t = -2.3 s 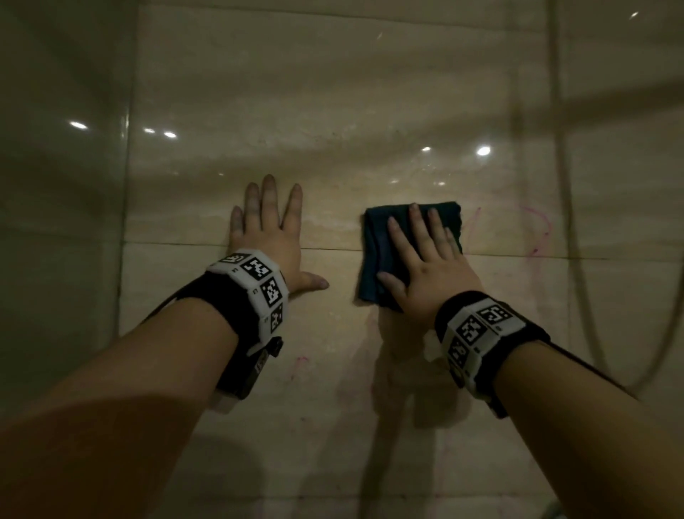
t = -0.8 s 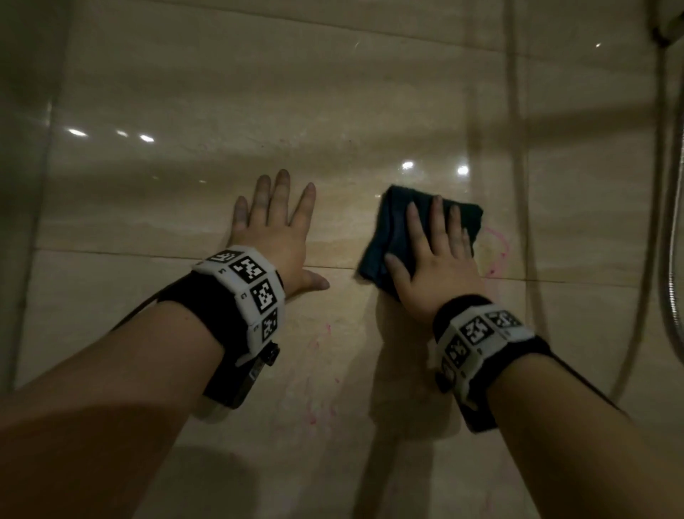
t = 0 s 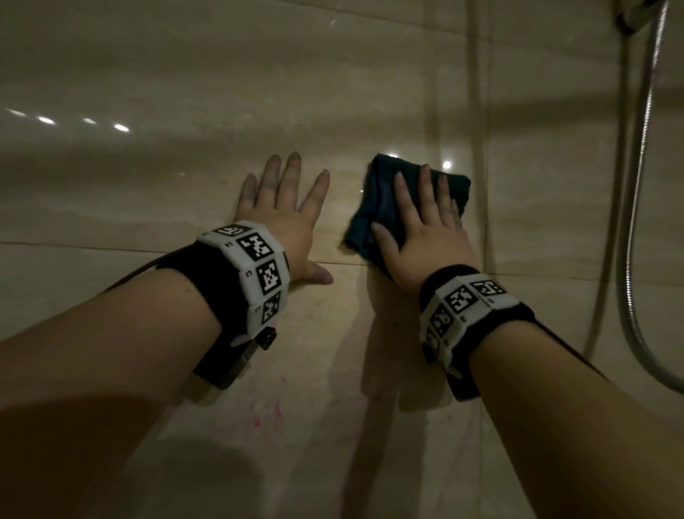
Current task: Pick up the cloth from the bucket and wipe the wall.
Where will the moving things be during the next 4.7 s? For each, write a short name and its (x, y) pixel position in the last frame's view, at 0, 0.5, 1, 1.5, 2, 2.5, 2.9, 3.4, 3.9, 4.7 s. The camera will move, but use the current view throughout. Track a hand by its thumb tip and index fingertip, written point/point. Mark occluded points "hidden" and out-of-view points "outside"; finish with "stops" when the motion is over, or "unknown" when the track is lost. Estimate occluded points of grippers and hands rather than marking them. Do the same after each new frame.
dark teal cloth: (407, 213) (424, 274) (456, 227) (471, 290) (471, 261) (481, 335) (463, 309) (450, 336) (409, 307) (381, 325)
left hand: (336, 275)/(321, 165) (353, 281)/(347, 173) (398, 273)/(392, 169) (392, 279)/(388, 186) (391, 279)/(389, 188) (389, 278)/(388, 198) (383, 269)/(389, 211) (318, 309)/(319, 258) (295, 320)/(302, 267) (290, 313)/(299, 266)
right hand: (375, 221)/(398, 169) (392, 278)/(421, 229) (428, 236)/(446, 185) (437, 302)/(460, 246) (442, 273)/(458, 218) (447, 354)/(471, 296) (427, 322)/(453, 267) (416, 363)/(421, 301) (383, 337)/(384, 276) (364, 366)/(353, 300)

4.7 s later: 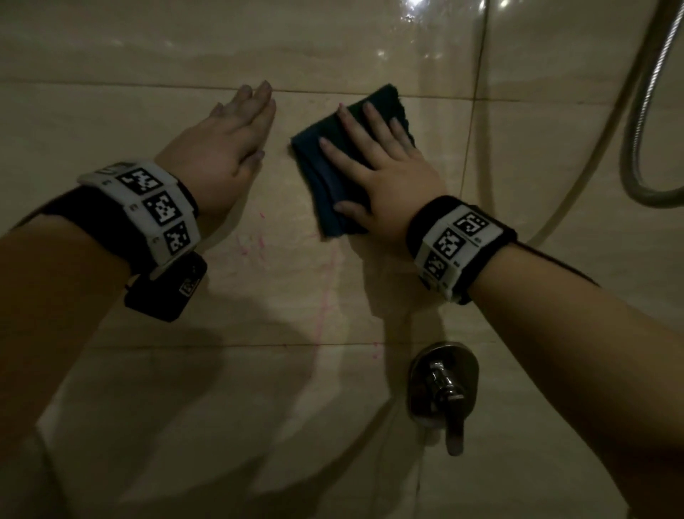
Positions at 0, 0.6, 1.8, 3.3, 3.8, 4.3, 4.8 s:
dark teal cloth: (356, 161) (341, 199) (363, 123) (220, 148) (174, 218) (170, 265) (201, 266)
left hand: (261, 149)/(268, 99) (196, 180)/(216, 151) (173, 179)/(167, 107) (87, 194)/(90, 137) (60, 211)/(75, 146) (53, 225)/(72, 153) (61, 243)/(74, 170)
right hand: (339, 202)/(326, 135) (319, 235)/(313, 176) (329, 133)/(368, 69) (183, 174)/(182, 108) (149, 252)/(118, 196) (148, 303)/(114, 257) (179, 305)/(158, 255)

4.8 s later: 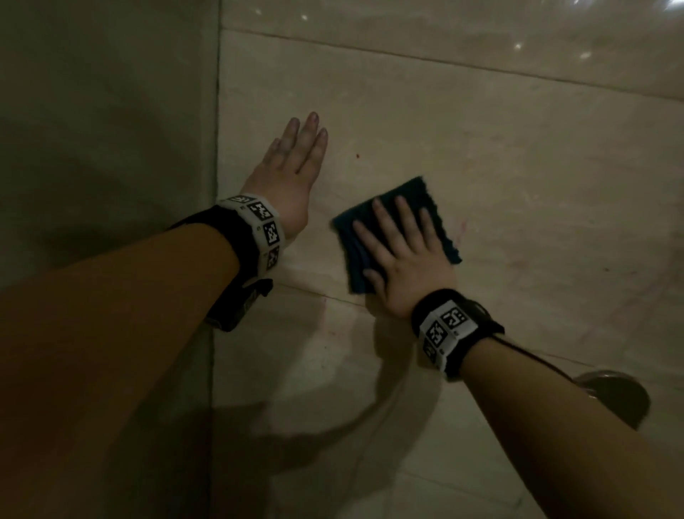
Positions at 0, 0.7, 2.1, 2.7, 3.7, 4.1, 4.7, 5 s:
dark teal cloth: (394, 235) (449, 150) (459, 266) (492, 279) (590, 273) (638, 269) (628, 254) (546, 322)
left hand: (293, 190)/(321, 128) (303, 205)/(319, 146) (387, 219)/(407, 152) (433, 228)/(463, 166) (500, 243)/(539, 191) (499, 254)/(536, 193) (491, 258)/(520, 197) (425, 261)/(431, 192)
right hand: (365, 267)/(360, 217) (403, 172)/(419, 108) (428, 296)/(421, 253) (454, 299)/(460, 255) (551, 286)/(561, 237) (583, 278)/(627, 236) (568, 268)/(607, 219) (495, 333)/(527, 293)

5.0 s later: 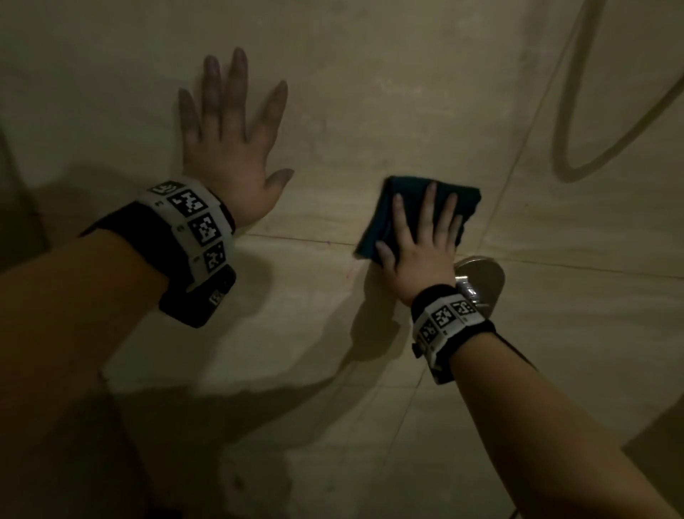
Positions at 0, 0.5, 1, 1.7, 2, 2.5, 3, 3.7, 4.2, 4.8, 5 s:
dark teal cloth: (418, 219) (387, 224) (334, 243) (269, 252) (242, 284) (221, 274) (200, 224) (197, 231) (185, 298) (243, 208) (273, 259)
left hand: (291, 170)/(280, 83) (268, 209)/(261, 130) (199, 226)/(195, 153) (122, 252)/(143, 177) (112, 253)/(145, 182) (103, 254)/(134, 184) (80, 231)/(79, 153) (82, 238)/(93, 165) (92, 240)/(97, 168) (110, 241)/(120, 168) (152, 241)/(172, 168)
right hand: (376, 240)/(400, 194) (349, 247)/(358, 197) (300, 268)/(303, 223) (250, 290)/(224, 246) (247, 317)/(196, 296) (225, 306)/(177, 284) (191, 265)/(146, 225) (185, 272)/(141, 234) (203, 329)/(157, 327) (237, 246)/(191, 211) (275, 300)/(234, 260)

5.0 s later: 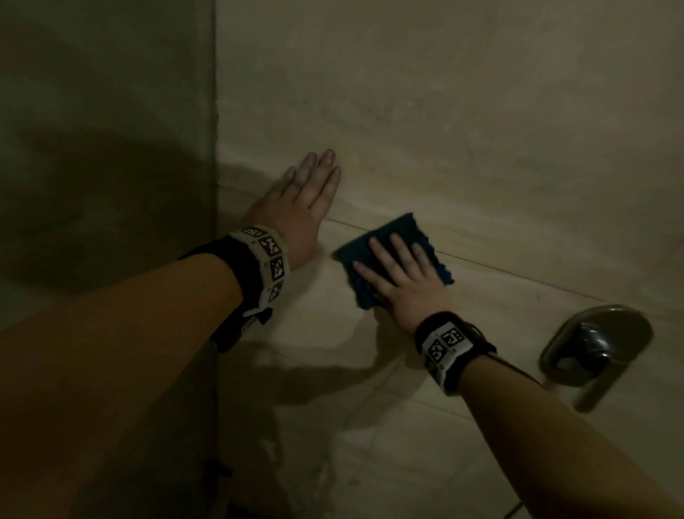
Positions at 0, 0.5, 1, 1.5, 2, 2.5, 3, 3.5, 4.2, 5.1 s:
dark teal cloth: (391, 261) (477, 254) (517, 293) (558, 271) (592, 222) (489, 334) (440, 400) (435, 387) (428, 415) (395, 325)
left hand: (300, 224)/(333, 163) (360, 248)/(378, 185) (413, 256)/(422, 192) (452, 235)/(485, 169) (444, 250)/(476, 192) (467, 306)/(467, 297) (424, 353)/(429, 345) (390, 374)/(407, 335) (436, 361)/(443, 348) (373, 288)/(380, 285)
right hand: (382, 300)/(357, 255) (439, 267)/(455, 225) (483, 303)/(502, 263) (516, 281)/(544, 242) (552, 235)/(579, 191) (496, 325)/(494, 300) (452, 375)/(454, 383) (463, 351)/(458, 363) (479, 371)/(478, 370) (423, 305)/(420, 283)

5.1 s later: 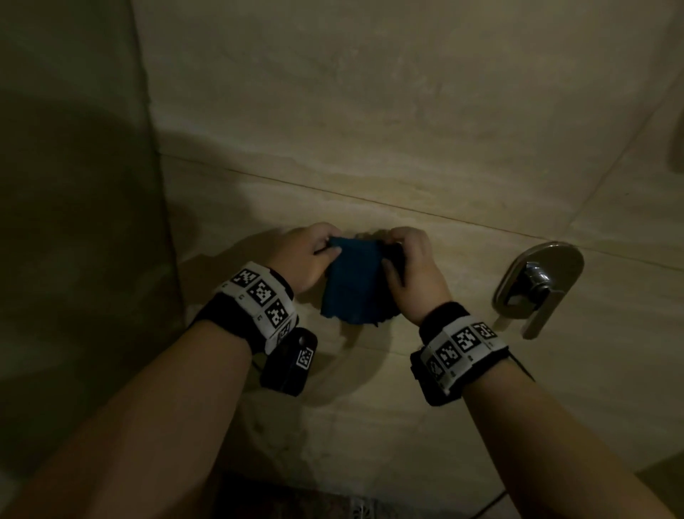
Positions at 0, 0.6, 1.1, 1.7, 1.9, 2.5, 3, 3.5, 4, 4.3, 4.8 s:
dark teal cloth: (361, 280) (340, 224) (317, 203) (291, 158) (286, 211) (326, 192) (361, 187) (368, 250) (397, 234) (414, 237) (431, 241)
left hand: (337, 247)/(343, 244) (330, 177)/(338, 173) (231, 224)/(223, 147) (191, 225)/(209, 153) (201, 222)/(205, 150) (242, 237)/(244, 167) (268, 238)/(274, 169) (301, 237)/(317, 175) (321, 241)/(351, 182) (332, 239)/(357, 182) (365, 238)/(376, 178)
right hand: (385, 259)/(381, 238) (347, 244)/(337, 222) (311, 235)/(283, 191) (272, 191)/(250, 142) (287, 243)/(248, 210) (312, 230)/(287, 188) (349, 224)/(328, 181) (379, 284)/(349, 249) (397, 270)/(375, 228) (409, 263)/(395, 225) (415, 266)/(414, 227)

